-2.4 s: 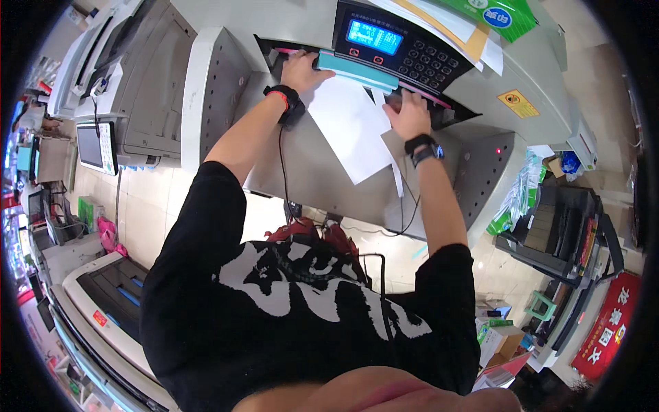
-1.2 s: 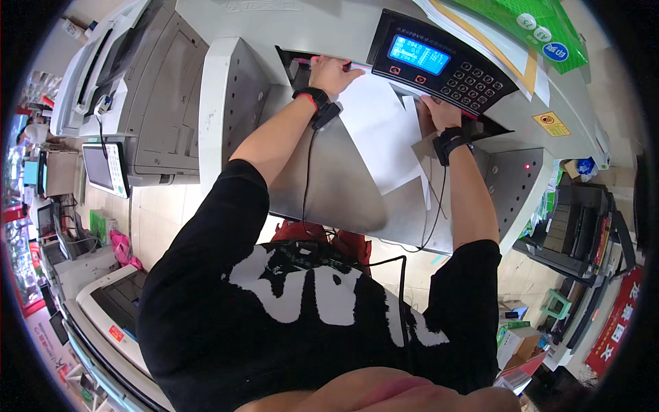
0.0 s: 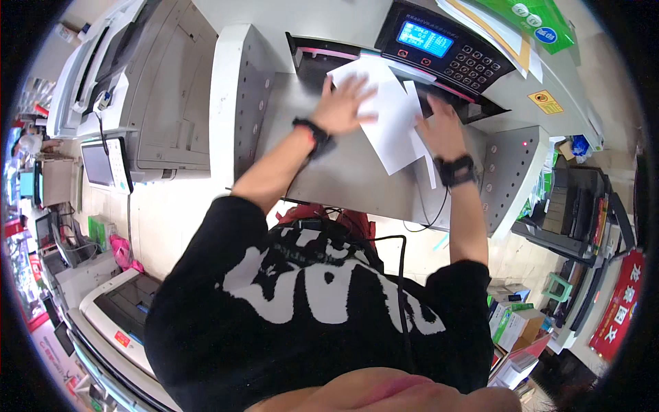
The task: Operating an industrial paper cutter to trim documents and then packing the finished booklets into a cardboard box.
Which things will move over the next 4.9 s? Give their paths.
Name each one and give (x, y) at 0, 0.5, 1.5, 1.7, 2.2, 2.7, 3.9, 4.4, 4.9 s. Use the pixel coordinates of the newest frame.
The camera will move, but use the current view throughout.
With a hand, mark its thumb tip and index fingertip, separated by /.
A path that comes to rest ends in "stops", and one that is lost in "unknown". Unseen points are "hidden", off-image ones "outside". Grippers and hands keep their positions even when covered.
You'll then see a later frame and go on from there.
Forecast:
white paper sheet: (379, 111) (361, 108) (394, 95) (394, 92) (385, 93) (384, 91) (384, 85) (381, 75) (381, 75)
grey cardboard sheet: (435, 170) (435, 170) (435, 170) (435, 170) (451, 181) (440, 180) (433, 171) (451, 188) (417, 87)
left hand: (371, 118)/(370, 86) (353, 135)/(347, 105) (380, 46)/(388, 48) (380, 46)/(390, 50) (377, 59)/(383, 59) (372, 100)/(359, 72) (357, 44)/(369, 41) (404, 151)/(398, 145) (355, 81)/(371, 84)
right hand: (418, 117)/(430, 97) (416, 151)/(422, 128) (393, 121)/(403, 97) (393, 116)/(404, 95) (438, 210)/(463, 187) (433, 237)/(449, 217) (414, 158)/(432, 132) (450, 230)/(455, 210) (429, 113)/(423, 96)

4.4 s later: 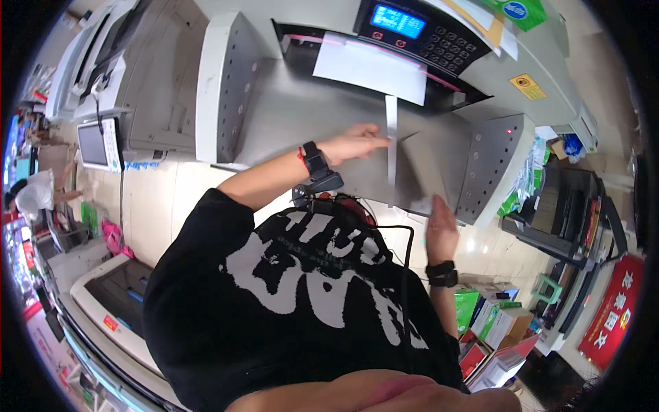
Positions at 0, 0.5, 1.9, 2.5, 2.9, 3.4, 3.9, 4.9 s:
grey cardboard sheet: (426, 167) (387, 70) hidden hidden hidden hidden hidden hidden
left hand: (384, 134)/(380, 130) (340, 67)/(355, 71) (260, 205)/(260, 206) (228, 164)/(213, 151) (226, 159)/(211, 150) stops
right hand: (432, 217)/(437, 195) (413, 100)/(406, 84) (434, 215)/(460, 218) (429, 208)/(460, 217) (440, 209)/(463, 206) stops

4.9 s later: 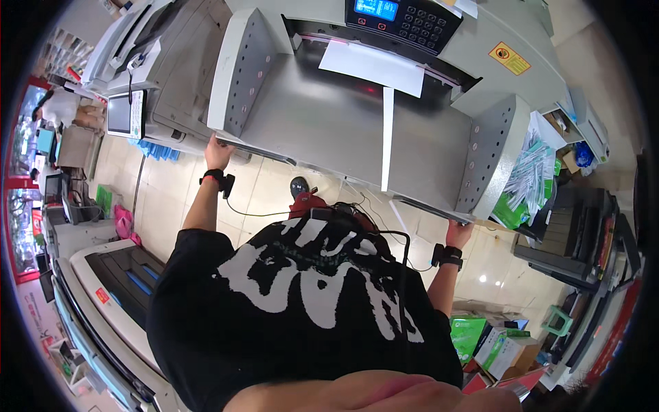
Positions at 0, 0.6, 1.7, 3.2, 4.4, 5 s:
teal booklet bundle: hidden hidden (370, 42) (353, 87) (354, 137) (363, 128)
bunch of paper trimmings: hidden (374, 57) (424, 112) hidden hidden hidden
left hand: (234, 144)/(225, 137) (262, 169)/(255, 165) (372, 106)/(377, 115) (316, 95)/(314, 87) (316, 145)/(305, 139) (330, 134)/(327, 125)
right hand: (449, 215)/(466, 211) (451, 218)/(467, 213) (391, 117)/(382, 114) (400, 113)/(399, 89) (416, 220)/(410, 218) (392, 205)/(393, 198)

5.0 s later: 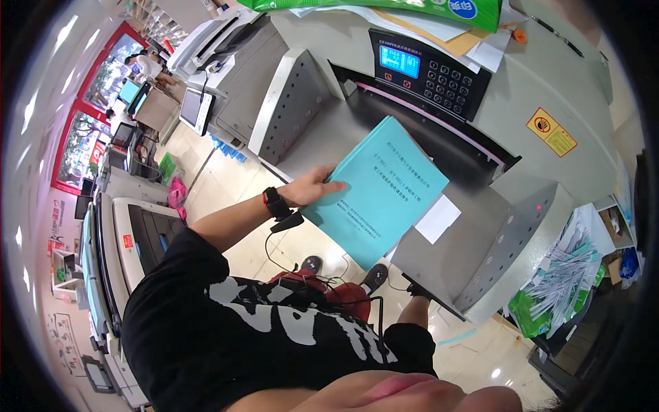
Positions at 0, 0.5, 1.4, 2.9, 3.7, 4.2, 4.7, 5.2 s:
teal booklet bundle: (379, 191) (202, 159) (140, 211) (90, 226) (84, 209) (76, 220) (79, 220) (76, 224)
small stack of teal booklets: hidden hidden (82, 218) (86, 240) (91, 207) hidden hidden hidden
left hand: (345, 188)/(350, 179) (191, 201)/(198, 187) (136, 224)/(140, 222) (116, 245)/(117, 244) (89, 222)/(93, 234) (82, 228)/(74, 240) stops
right hand: (419, 277)/(424, 269) (369, 273)/(370, 272) (164, 191)/(165, 201) (94, 223)/(101, 229) (91, 202)/(92, 208) (82, 222)/(80, 227) stops

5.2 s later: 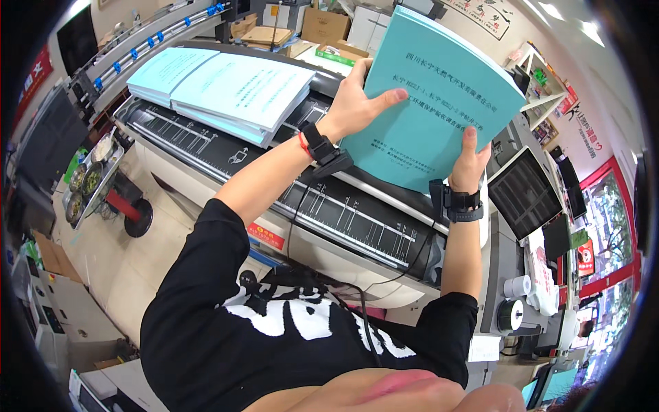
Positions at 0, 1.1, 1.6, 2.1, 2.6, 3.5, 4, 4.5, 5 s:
teal booklet bundle: (430, 103) (347, 103) (245, 75) (235, 82) (247, 133) (312, 62) (303, 69) (326, 62) (325, 62)
thick stack of teal booklets: (245, 93) (245, 93) (245, 93) (217, 119) (218, 174) hidden hidden hidden hidden
left hand: (406, 101)/(382, 67) (278, 74)/(302, 60) (247, 26)/(260, 26) (231, 44)/(247, 42) (203, 92)/(233, 112) (255, 99)/(261, 48) (250, 90)/(257, 48) (261, 83)/(270, 35) (256, 71)/(270, 26)
right hand: (470, 128)/(472, 116) (433, 141)/(419, 124) (248, 102)/(247, 111) (218, 103)/(233, 123) (284, 170)/(296, 164) (333, 98)/(352, 77) (326, 99)/(350, 77) (353, 110)/(365, 93) (390, 100)/(387, 96)

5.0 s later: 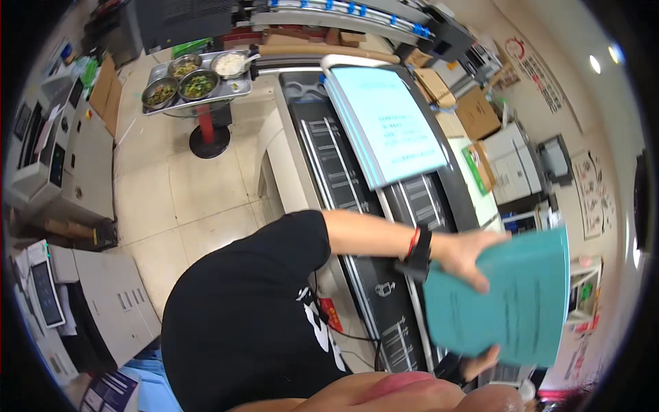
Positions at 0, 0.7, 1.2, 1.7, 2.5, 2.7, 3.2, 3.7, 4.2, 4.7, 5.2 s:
teal booklet bundle: (502, 299) outside outside outside outside outside outside outside (502, 400) (526, 354) (539, 314)
left hand: (478, 298)/(514, 239) outside outside outside outside outside outside outside (505, 401)/(502, 394) (530, 355)/(525, 350) (540, 320)/(534, 315)
right hand: (497, 344)/(498, 327) outside outside outside outside outside outside outside (501, 405)/(500, 400) (526, 360)/(523, 355) (543, 313)/(538, 310)

